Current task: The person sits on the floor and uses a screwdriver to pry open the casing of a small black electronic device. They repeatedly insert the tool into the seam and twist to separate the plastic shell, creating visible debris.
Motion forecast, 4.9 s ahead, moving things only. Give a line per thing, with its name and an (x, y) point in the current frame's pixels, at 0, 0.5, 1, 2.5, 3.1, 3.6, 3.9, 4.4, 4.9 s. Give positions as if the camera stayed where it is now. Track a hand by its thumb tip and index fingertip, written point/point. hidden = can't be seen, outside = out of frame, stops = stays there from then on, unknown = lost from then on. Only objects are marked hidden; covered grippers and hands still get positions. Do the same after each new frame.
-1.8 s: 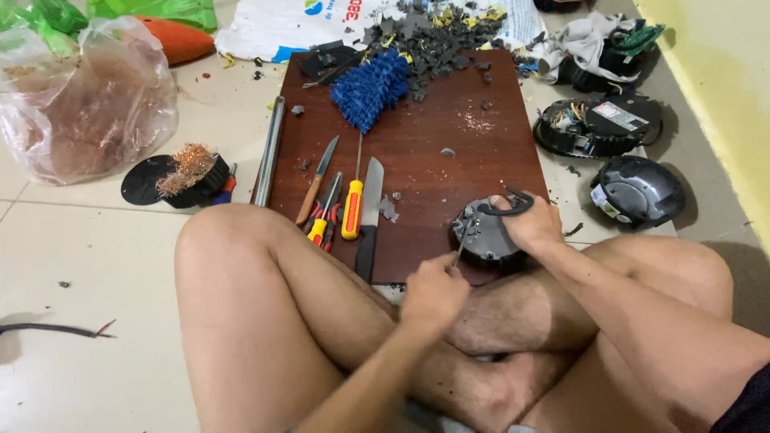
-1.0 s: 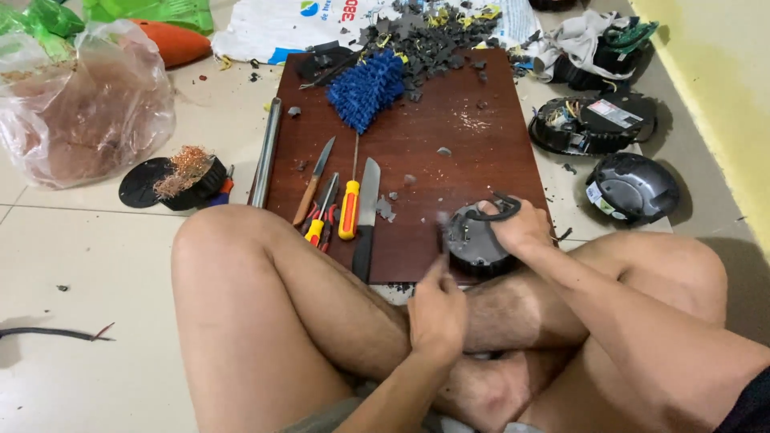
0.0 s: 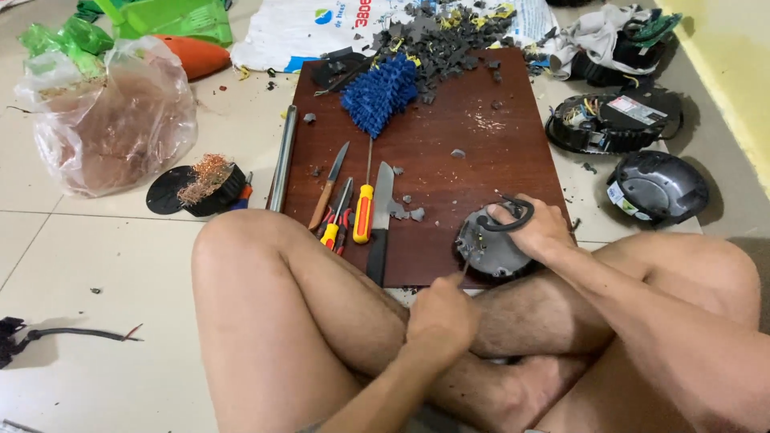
round black device with grey potting and cable: (493, 243) (494, 245) (494, 246) (491, 237) (488, 232) (482, 229) (486, 232) (488, 240) (488, 240)
dark-handled screwdriver: (463, 274) (457, 248) (432, 254) (431, 256) (439, 259) (455, 248) (429, 258) (435, 253) (419, 258)
left hand: (458, 301)/(466, 290) (457, 256)/(462, 255) (422, 275)/(423, 272) (420, 271)/(430, 263) (441, 296)/(438, 271) (457, 250)/(451, 242) (417, 270)/(427, 269) (410, 278)/(410, 284) (389, 281)/(388, 286)
right hand: (495, 208)/(507, 219) (485, 214)/(503, 223) (472, 216)/(499, 222) (476, 228)/(489, 198) (472, 228)/(483, 199) (475, 220)/(503, 201) (479, 220)/(503, 199) (478, 224)/(500, 199) (477, 233)/(493, 206)

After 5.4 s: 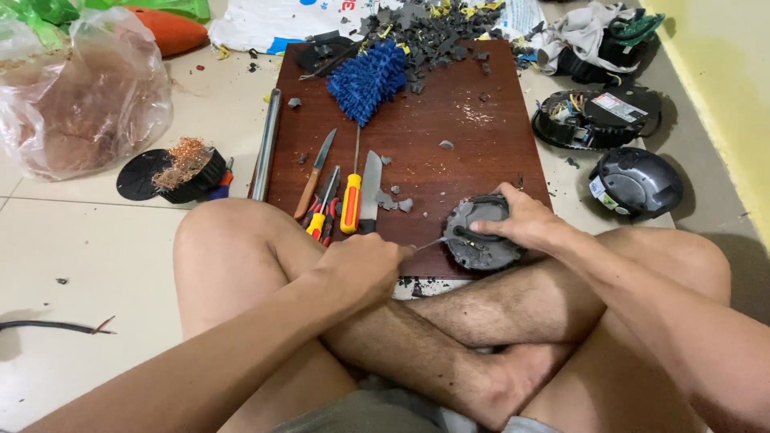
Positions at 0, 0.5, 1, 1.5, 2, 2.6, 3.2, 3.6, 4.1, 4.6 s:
round black device with grey potting and cable: (482, 235) (491, 234) (489, 231) (483, 233) (485, 239) (485, 217) (487, 234) (492, 245) (479, 241) (465, 223)
dark-handled screwdriver: (413, 251) (430, 252) (434, 263) (431, 261) (427, 271) (434, 263) (441, 255) (441, 266) (439, 266) (419, 268)
left hand: (390, 267)/(390, 274) (424, 269)/(425, 267) (435, 271)/(442, 264) (427, 263)/(429, 258) (432, 260)/(439, 261) (480, 255)/(484, 270) (440, 263)/(449, 254) (433, 272)/(438, 263) (432, 270)/(447, 269) (436, 267)/(429, 255)
right hand: (470, 229)/(487, 203) (476, 227)/(490, 202) (477, 219)/(499, 200) (475, 225)/(506, 209) (477, 230)/(482, 206) (484, 210)/(510, 193) (491, 210)/(517, 202) (467, 224)/(484, 216) (472, 239)/(473, 221) (475, 223)/(496, 220)

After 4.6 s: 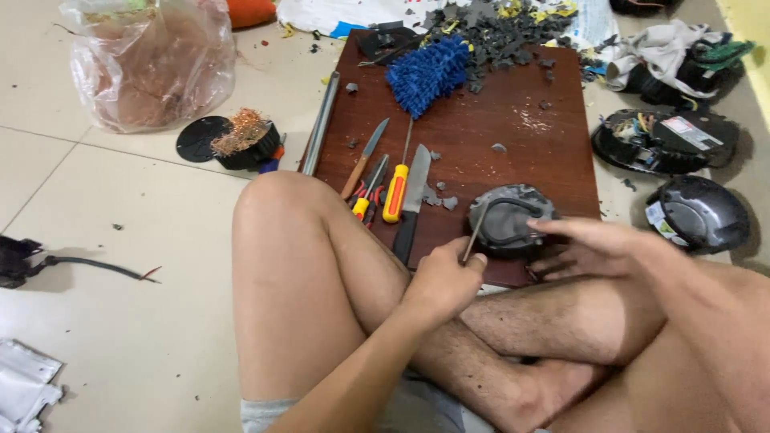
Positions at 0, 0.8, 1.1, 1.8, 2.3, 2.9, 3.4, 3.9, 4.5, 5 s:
round black device with grey potting and cable: (511, 221) (527, 232) (519, 235) (545, 240) (536, 241) (535, 240) (545, 236) (546, 244) (544, 243) (549, 232)
dark-handled screwdriver: (464, 257) (514, 263) (510, 260) (446, 234) (460, 263) (496, 252) (505, 255) (488, 254) stops
left hand: (484, 258)/(474, 247) (491, 268)/(504, 271) (499, 264)/(511, 254) (453, 245)/(450, 234) (458, 274)/(465, 262) (481, 270)/(476, 270) (501, 282)/(501, 286) (481, 265)/(481, 260) (492, 261)/(494, 271) (481, 274)/(489, 263)
right hand: (524, 221)/(542, 223) (541, 187)/(572, 209) (539, 188)/(544, 206) (520, 230)/(541, 205) (515, 244)/(538, 209) (510, 247)/(535, 209) (521, 244)/(540, 204) (520, 247)/(541, 213) (520, 247)/(533, 208) (529, 239)/(546, 207)

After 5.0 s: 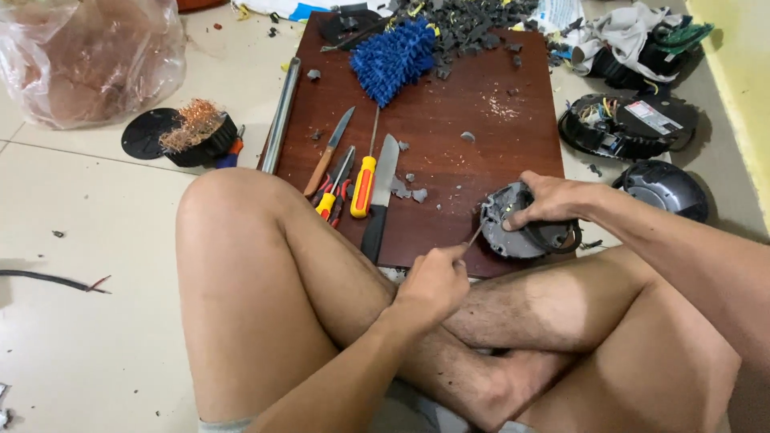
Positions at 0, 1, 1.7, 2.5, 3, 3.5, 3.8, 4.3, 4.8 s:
round black device with grey potting and cable: (526, 223) (536, 225) (537, 225) (525, 229) (528, 227) (526, 224) (526, 225) (517, 225) (500, 229)
dark-handled screwdriver: (466, 248) (470, 238) (478, 231) (459, 248) (478, 257) (476, 260) (490, 246) (462, 240) (440, 248)
left hand: (458, 267)/(466, 256) (445, 268)/(463, 249) (467, 247)/(477, 237) (449, 259)/(461, 246) (471, 264)/(480, 262) (482, 261)/(488, 269) (493, 269)/(495, 252) (461, 247)/(469, 244) (425, 277)/(434, 272)
right hand: (506, 230)/(523, 197) (517, 228)/(531, 197) (516, 227)/(537, 200) (509, 235)/(518, 193) (508, 232)/(519, 195) (509, 230)/(524, 192) (510, 227)/(528, 193) (502, 224)/(526, 191) (471, 230)/(496, 192)

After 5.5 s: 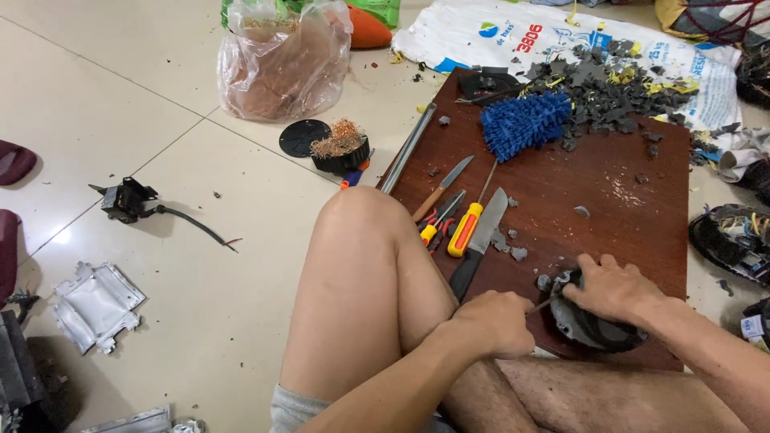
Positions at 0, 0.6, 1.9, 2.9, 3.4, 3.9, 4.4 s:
round black device with grey potting and cable: (594, 310) (597, 321) (586, 319) (600, 319) (608, 315) (609, 320) (604, 315)
dark-handled screwdriver: (529, 312) (530, 317) (535, 315) (539, 316) (541, 316) (544, 309) (581, 312)
left hand: (508, 338)/(526, 329) (512, 340)/(528, 333) (521, 342)/(530, 327) (535, 331)/(538, 314) (537, 329)/(536, 316) (538, 309)/(541, 324) (571, 325)/(563, 336)
right hand: (569, 288)/(583, 269) (575, 300)/(581, 271) (583, 294)/(596, 285) (608, 280)/(644, 267) (599, 328)/(621, 280) (605, 332)/(611, 281) (597, 327)/(617, 281)

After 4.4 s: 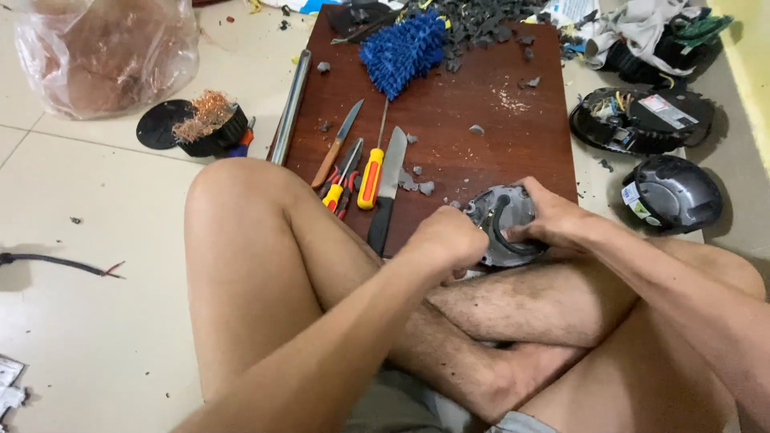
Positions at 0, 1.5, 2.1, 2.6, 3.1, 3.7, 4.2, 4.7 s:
round black device with grey potting and cable: (505, 226) (482, 223) (494, 233) (493, 233) (490, 224) (488, 233) (490, 228) (502, 227)
dark-handled screwdriver: (476, 229) (456, 235) (442, 240) (447, 257) (453, 238) (436, 249) (448, 246) (444, 241)
left hand: (470, 243)/(467, 255) (467, 257)/(456, 254) (427, 255)/(428, 269) (456, 290)/(458, 294) (474, 270)/(470, 269) (406, 275)/(426, 282) (453, 267)/(449, 265) (438, 261)/(445, 245)
right hand: (500, 239)/(512, 192) (491, 228)/(502, 207) (499, 241)/(488, 206) (502, 237)/(494, 207) (494, 231)/(502, 201) (496, 242)/(491, 201) (482, 236)/(500, 197) (495, 232)/(504, 193)

